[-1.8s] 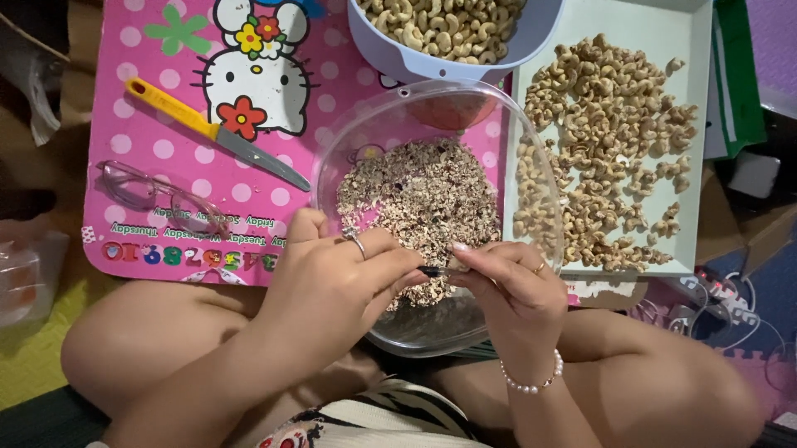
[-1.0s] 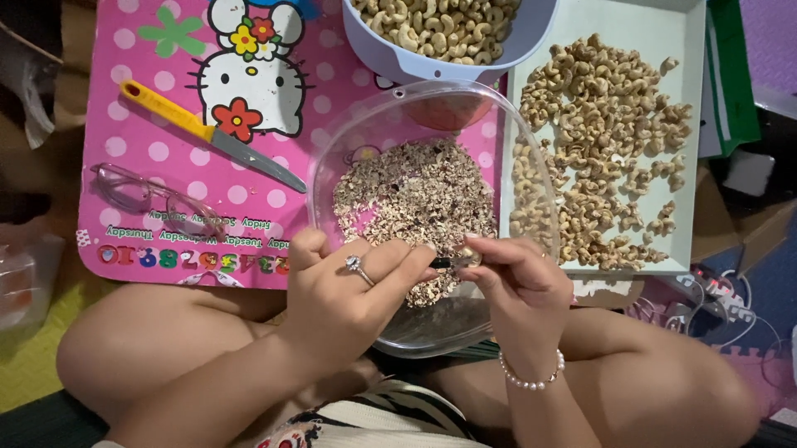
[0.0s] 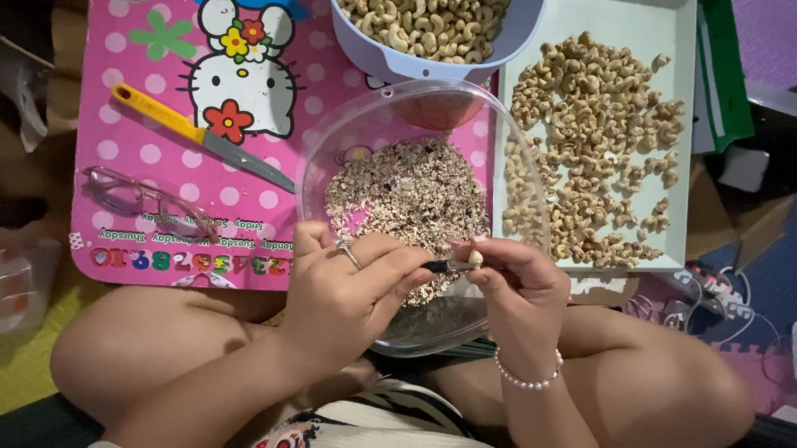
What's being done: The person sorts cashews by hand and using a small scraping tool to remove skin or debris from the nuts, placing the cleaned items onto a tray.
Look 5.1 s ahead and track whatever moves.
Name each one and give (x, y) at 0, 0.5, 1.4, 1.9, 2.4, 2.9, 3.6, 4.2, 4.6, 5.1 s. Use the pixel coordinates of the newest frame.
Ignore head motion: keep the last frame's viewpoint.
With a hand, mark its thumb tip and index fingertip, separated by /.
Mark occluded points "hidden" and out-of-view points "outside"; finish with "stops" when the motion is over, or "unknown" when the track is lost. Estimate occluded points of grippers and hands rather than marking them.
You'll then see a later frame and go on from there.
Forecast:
small black-handled scraping tool: (440, 266) (435, 264) (431, 260) (381, 221) (402, 227) (372, 228) (396, 214) (453, 278) stops
cashew nut: hidden hidden hidden hidden hidden hidden (576, 231) (496, 275) (488, 273) (486, 279)
left hand: (427, 267)/(428, 260) (431, 265)/(424, 254) (406, 261)/(419, 245) (376, 227)/(376, 208) (400, 232)/(398, 214) (361, 230)/(360, 210) (397, 220)/(391, 205) (442, 287)/(446, 265) stops
right hand: (471, 268)/(477, 247) (469, 268)/(473, 249) (474, 257)/(478, 237) (484, 165)/(457, 174) (622, 179)/(639, 142) (588, 218)/(598, 201) (581, 238)/(582, 225) (497, 288)/(516, 288) (495, 289)/(524, 296) (491, 291)/(524, 296)

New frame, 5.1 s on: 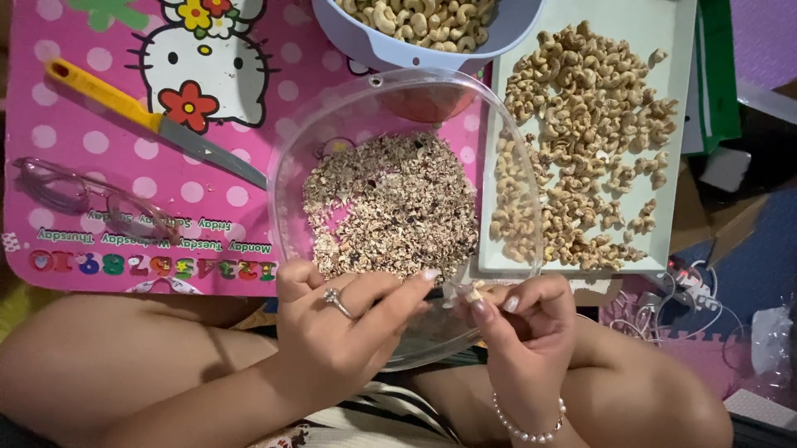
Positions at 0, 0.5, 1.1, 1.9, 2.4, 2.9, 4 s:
small black-handled scraping tool: (436, 294) (438, 296) (434, 289) (437, 303) (435, 298) (430, 291) (394, 255)
left hand: (424, 302)/(427, 282) (432, 303)/(429, 285) (426, 302)/(426, 280) (430, 310)/(430, 290) (429, 303)/(426, 286) (417, 300)/(423, 277) (391, 264)/(390, 242)
right hand: (480, 305)/(515, 312) (475, 304)/(514, 322) (473, 303)/(515, 321) (487, 304)/(516, 309) (483, 306)/(513, 310) (479, 307)/(506, 311) (697, 62)/(711, 4)

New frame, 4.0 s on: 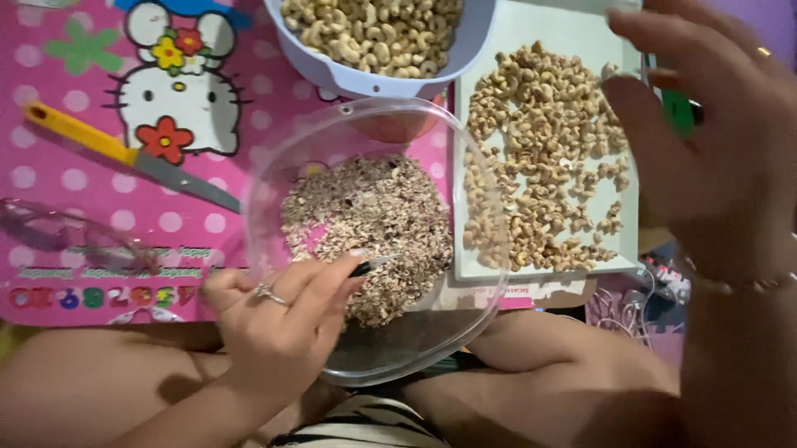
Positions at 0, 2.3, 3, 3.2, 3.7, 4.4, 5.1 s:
small black-handled scraping tool: (361, 269) hidden (358, 275) (371, 263) (371, 253) (387, 247) (383, 249)
cashew nut: hidden hidden (532, 241) (537, 243) (517, 240) (434, 237) (433, 242)
right hand: (613, 79)/(616, 30) (491, 265)/(493, 247) (536, 234)/(515, 220) (535, 242)/(523, 241) (527, 241)/(510, 229) (434, 251)/(459, 230) (432, 253)/(463, 232)

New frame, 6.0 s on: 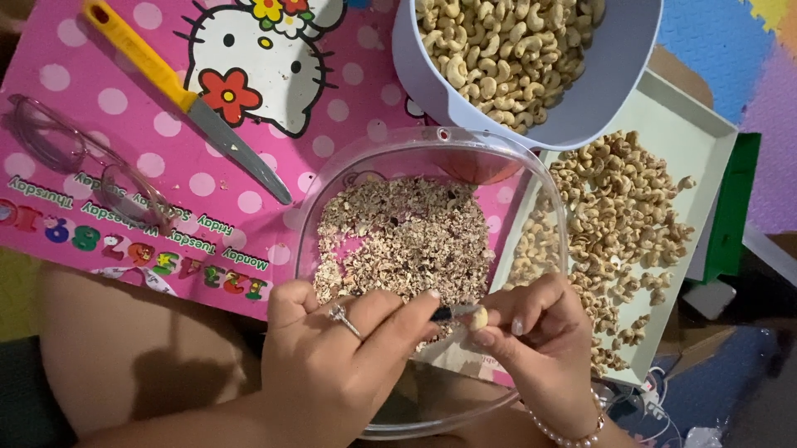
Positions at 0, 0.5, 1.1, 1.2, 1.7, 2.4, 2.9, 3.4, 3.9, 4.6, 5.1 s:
small black-handled scraping tool: (443, 312) (447, 322) (448, 323) (444, 320) (438, 318) (437, 320) (444, 332) (448, 342) (441, 328) (433, 343) (396, 338)
cashew nut: (478, 319) (489, 317) (492, 306) (491, 304) (500, 278) (514, 281) (470, 310) (478, 327) (471, 319) (462, 319) (477, 330)
left hand: (434, 324)/(432, 298) (444, 330)/(435, 305) (443, 328)/(439, 306) (439, 327)/(436, 306) (437, 331)/(429, 298) (429, 334)/(435, 302) (431, 337)/(436, 315) (437, 344)/(440, 319) (437, 330)/(432, 311) (465, 366)/(424, 330) (435, 346)/(413, 339)
right hand: (478, 332)/(519, 325) (488, 329)/(517, 318) (494, 316)/(492, 295) (497, 311)/(495, 290) (495, 278)/(503, 275) (501, 278)/(506, 267) (462, 327)/(466, 296) (470, 339)/(476, 313) (466, 332)/(468, 300) (456, 336)/(459, 298) (472, 341)/(481, 321)

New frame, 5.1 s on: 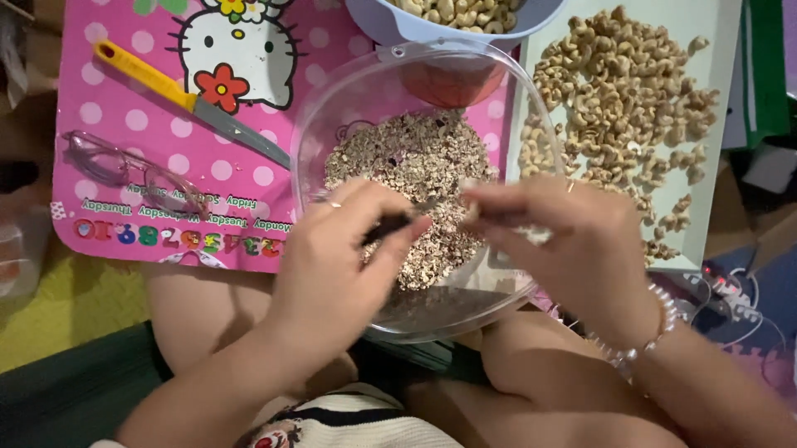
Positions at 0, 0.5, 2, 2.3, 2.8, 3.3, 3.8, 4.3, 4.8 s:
small black-handled scraping tool: (392, 224) (357, 234) (364, 231) (384, 328) (405, 305) (486, 317) (496, 323) (492, 318) (470, 290)
cashew nut: hidden hidden (623, 261) (484, 350) (504, 384) (571, 308) (545, 296) (537, 289) (506, 270)
left hand: (425, 222)/(408, 224) (375, 236)/(382, 197) (383, 232)/(378, 244) (446, 341)/(456, 307) (491, 326)/(500, 316) (511, 357)/(512, 309) (477, 344)/(493, 302) (482, 336)/(482, 303) (462, 298)/(456, 269)
right hand: (470, 223)/(471, 201) outside (644, 267)/(622, 251) (506, 361)/(497, 341) (510, 404)/(496, 355) (551, 350)/(590, 290) (520, 331)/(552, 290) (515, 324)/(538, 284) (491, 297)/(511, 255)

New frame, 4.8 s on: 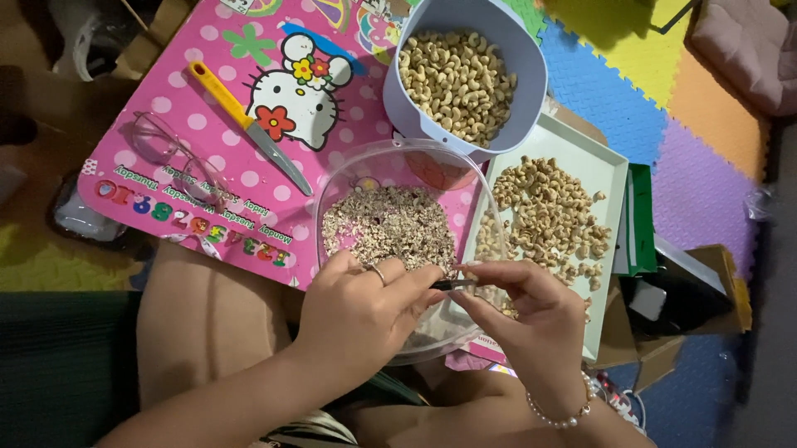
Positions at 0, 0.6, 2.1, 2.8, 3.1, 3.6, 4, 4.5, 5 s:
small black-handled scraping tool: (445, 285) (437, 287) (435, 293) (430, 284) (431, 293) (430, 288) (433, 296) (426, 280) (430, 280)
left hand: (438, 290)/(437, 270) (431, 293)/(429, 277) (429, 298)/(422, 304) (407, 273)/(422, 264) (428, 301)/(413, 295) (428, 288)/(420, 271) (426, 300)/(408, 310) (427, 284)/(419, 266) (430, 283)/(421, 266)
right hand: (455, 300)/(473, 271) (447, 299)/(465, 273) (454, 303)/(473, 279) (454, 310)/(460, 278) (453, 310)/(462, 279) (449, 311)/(460, 279) (449, 314)/(466, 282) (453, 307)/(461, 277) (455, 302)/(463, 273)

